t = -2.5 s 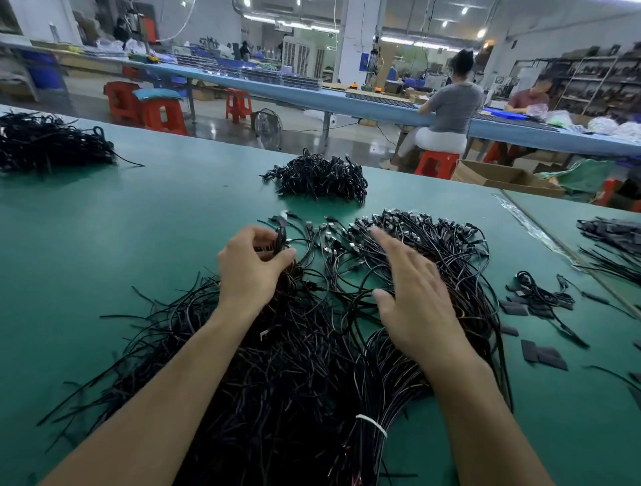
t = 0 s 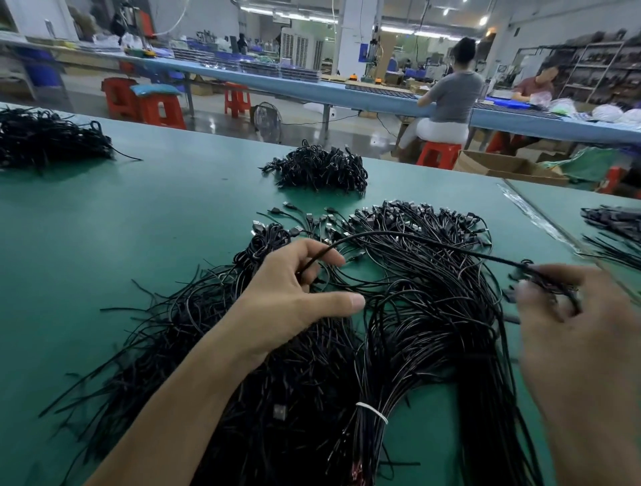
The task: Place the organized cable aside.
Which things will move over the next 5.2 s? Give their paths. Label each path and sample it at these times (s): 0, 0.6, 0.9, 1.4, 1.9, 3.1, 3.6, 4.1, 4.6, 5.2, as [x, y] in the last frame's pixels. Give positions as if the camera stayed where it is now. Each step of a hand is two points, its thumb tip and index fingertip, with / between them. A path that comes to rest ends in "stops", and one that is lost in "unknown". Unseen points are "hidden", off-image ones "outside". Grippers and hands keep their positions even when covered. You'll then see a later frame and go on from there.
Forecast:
black USB cable: [421, 238] [391, 282] [383, 297] [310, 312] [347, 323] [314, 279] [338, 283] [323, 341] [331, 331] [296, 281]
left hand: [365, 299]/[348, 265] [369, 286]/[345, 318] [406, 328]/[395, 402] [308, 234]/[346, 244] [368, 262]/[345, 346] [323, 228]/[292, 274] [358, 283]/[367, 317] [370, 288]/[324, 341] [374, 279]/[362, 324] [288, 226]/[316, 274]
right hand: [519, 280]/[524, 270] [421, 278]/[415, 283] [419, 273]/[403, 283] [327, 325]/[328, 341] [366, 296]/[373, 306] [348, 291]/[345, 316] [335, 327]/[339, 341] [361, 315]/[367, 318] [357, 310]/[369, 312] [328, 371]/[323, 358]

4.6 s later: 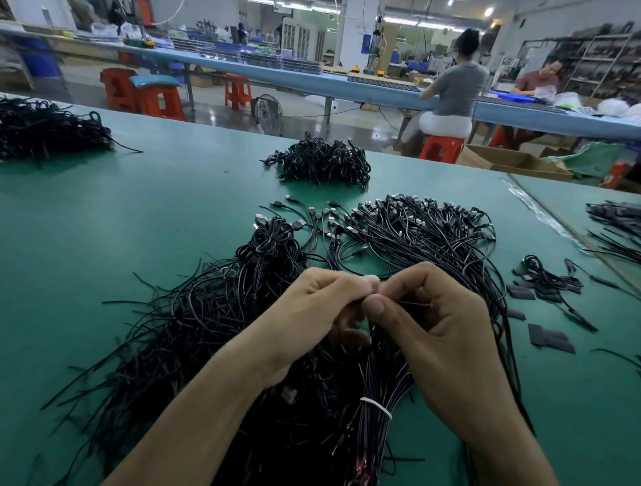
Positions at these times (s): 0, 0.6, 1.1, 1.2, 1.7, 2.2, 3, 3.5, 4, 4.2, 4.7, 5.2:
black USB cable: [335, 326] [299, 275] [298, 284] [296, 285] [354, 296] [360, 296] [353, 274] [344, 270] [323, 368] [332, 355] [333, 388] [331, 374]
black twist tie: hidden hidden hidden hidden [415, 271] [380, 291] [385, 280] [347, 285] hidden hidden hidden hidden
left hand: [379, 273]/[367, 319] [291, 218]/[320, 268] [284, 216]/[299, 267] [282, 215]/[302, 272] [365, 255]/[385, 328] [365, 261]/[402, 250] [330, 228]/[386, 226] [327, 221]/[379, 287] [374, 278]/[364, 339] [361, 247]/[346, 350] [401, 424]/[403, 378] [408, 333]/[401, 335]
right hand: [363, 305]/[374, 306] [331, 365]/[325, 353] [321, 369]/[323, 367] [333, 361]/[335, 360] [448, 252]/[463, 263] [374, 291]/[375, 289] [360, 290]/[357, 275] [345, 292]/[350, 281] [345, 321]/[342, 326] [353, 325]/[353, 337] [354, 352]/[346, 345] [378, 324]/[381, 318]

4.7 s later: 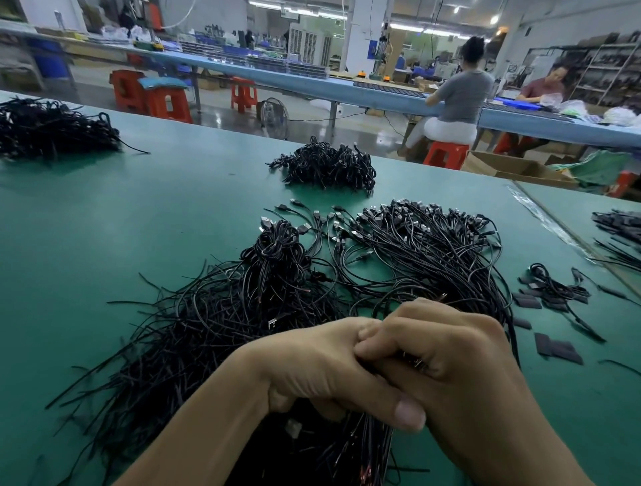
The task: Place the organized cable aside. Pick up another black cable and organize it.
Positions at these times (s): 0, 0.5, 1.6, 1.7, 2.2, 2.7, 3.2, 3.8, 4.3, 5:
black USB cable: [340, 396] [338, 380] [408, 265] [411, 267] [419, 285] [420, 258] [438, 299] [395, 277] [411, 278] [374, 295]
left hand: [411, 434]/[411, 386] [417, 342]/[410, 343] [396, 273]/[418, 287] [401, 276]/[422, 286] [411, 279]/[434, 258] [420, 288]/[413, 264] [405, 292]/[415, 263] [416, 295]/[394, 268] [409, 298]/[413, 281] [377, 303]/[393, 273]
right hand: [363, 359]/[355, 352] [386, 331]/[390, 325] [402, 287]/[406, 284] [407, 284]/[419, 284] [431, 319]/[420, 282] [415, 295]/[439, 295] [416, 313]/[438, 301] [395, 295]/[424, 311] [422, 296]/[445, 310] [390, 294]/[419, 315]

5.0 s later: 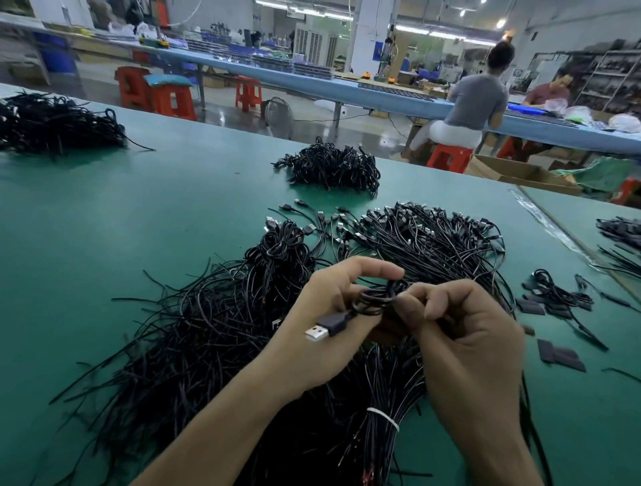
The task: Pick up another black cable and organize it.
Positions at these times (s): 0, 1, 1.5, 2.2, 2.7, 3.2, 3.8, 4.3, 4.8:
black USB cable: [379, 298] [396, 295] [378, 287] [288, 232] [280, 238] [280, 238] hidden hidden hidden
black USB cable: hidden hidden hidden hidden [397, 341] [368, 303] [238, 315] [356, 234] [309, 263]
left hand: [383, 307]/[400, 277] [405, 312]/[409, 291] [394, 310]/[389, 283] [301, 238]/[303, 220] [390, 341]/[388, 336] [341, 295]/[351, 312] [334, 256]/[311, 276] [378, 261]/[310, 280] [216, 182]/[218, 229]
right hand: [397, 298]/[426, 320] [397, 317]/[412, 299] [398, 303]/[406, 294] [415, 304]/[406, 290] [414, 342]/[405, 329] [425, 306]/[443, 277] [252, 314]/[281, 365] [409, 248]/[387, 262] [404, 355]/[410, 369]

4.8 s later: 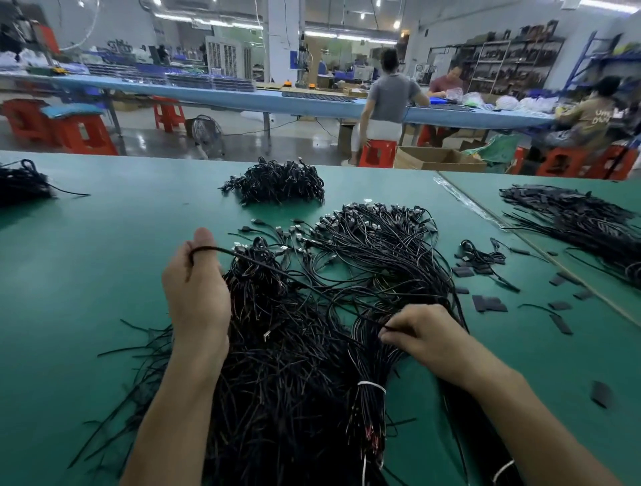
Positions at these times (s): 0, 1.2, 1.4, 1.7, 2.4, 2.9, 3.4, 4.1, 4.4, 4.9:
black USB cable: [290, 279] [329, 291] [336, 300] [294, 294] [315, 333] [310, 276] [290, 310] [324, 344] [313, 361] [315, 324]
left hand: [200, 229]/[212, 268] [324, 278]/[324, 314] [334, 294]/[342, 343] [285, 241]/[307, 279] [338, 273]/[326, 347] [327, 268]/[352, 281] [299, 246]/[321, 290] [353, 284]/[341, 360] [352, 291]/[313, 350] [323, 269]/[352, 305]
right hand: [379, 333]/[385, 343] [333, 285]/[322, 284] [340, 275]/[339, 291] [331, 290]/[324, 327] [344, 278]/[345, 296] [315, 318]/[317, 337] [328, 293]/[330, 316] [339, 319]/[358, 318] [338, 317]/[347, 315] [318, 288]/[332, 289]

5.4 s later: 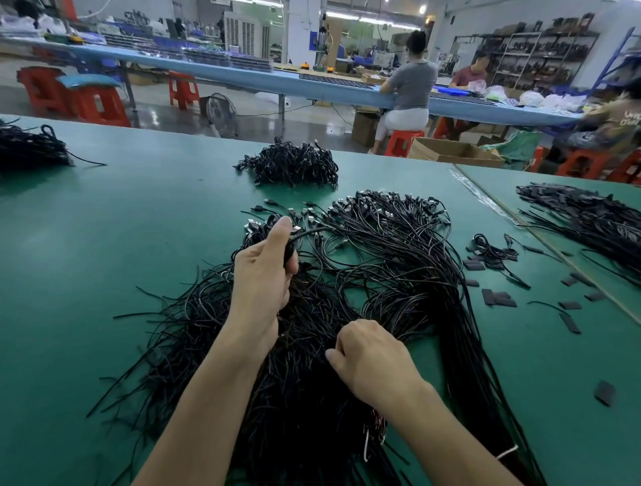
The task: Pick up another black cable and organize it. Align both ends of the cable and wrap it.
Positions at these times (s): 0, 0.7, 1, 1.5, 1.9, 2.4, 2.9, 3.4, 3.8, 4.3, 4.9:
black USB cable: [289, 253] [316, 273] [337, 282] [328, 261] [321, 342] [332, 321] [338, 330] [337, 319] [337, 366] [337, 366] [383, 270]
black twist tie: hidden [358, 266] [345, 269] [309, 261] hidden hidden hidden hidden hidden hidden hidden
left hand: [286, 216]/[295, 268] [329, 245]/[338, 266] [341, 244]/[368, 251] [310, 213]/[358, 246] [345, 251]/[342, 294] [368, 256]/[343, 316] [359, 283]/[362, 314] [362, 242]/[341, 307] [399, 373]/[391, 348] [402, 345]/[390, 331] [384, 298]/[381, 287]
right hand: [325, 342]/[349, 358] [367, 265]/[367, 267] [350, 278]/[337, 266] [339, 282]/[327, 284] [352, 316]/[336, 302] [354, 295]/[345, 302] [348, 307]/[352, 310] [356, 297]/[356, 310] [351, 318]/[350, 322] [369, 315]/[355, 309] [382, 275]/[390, 273]

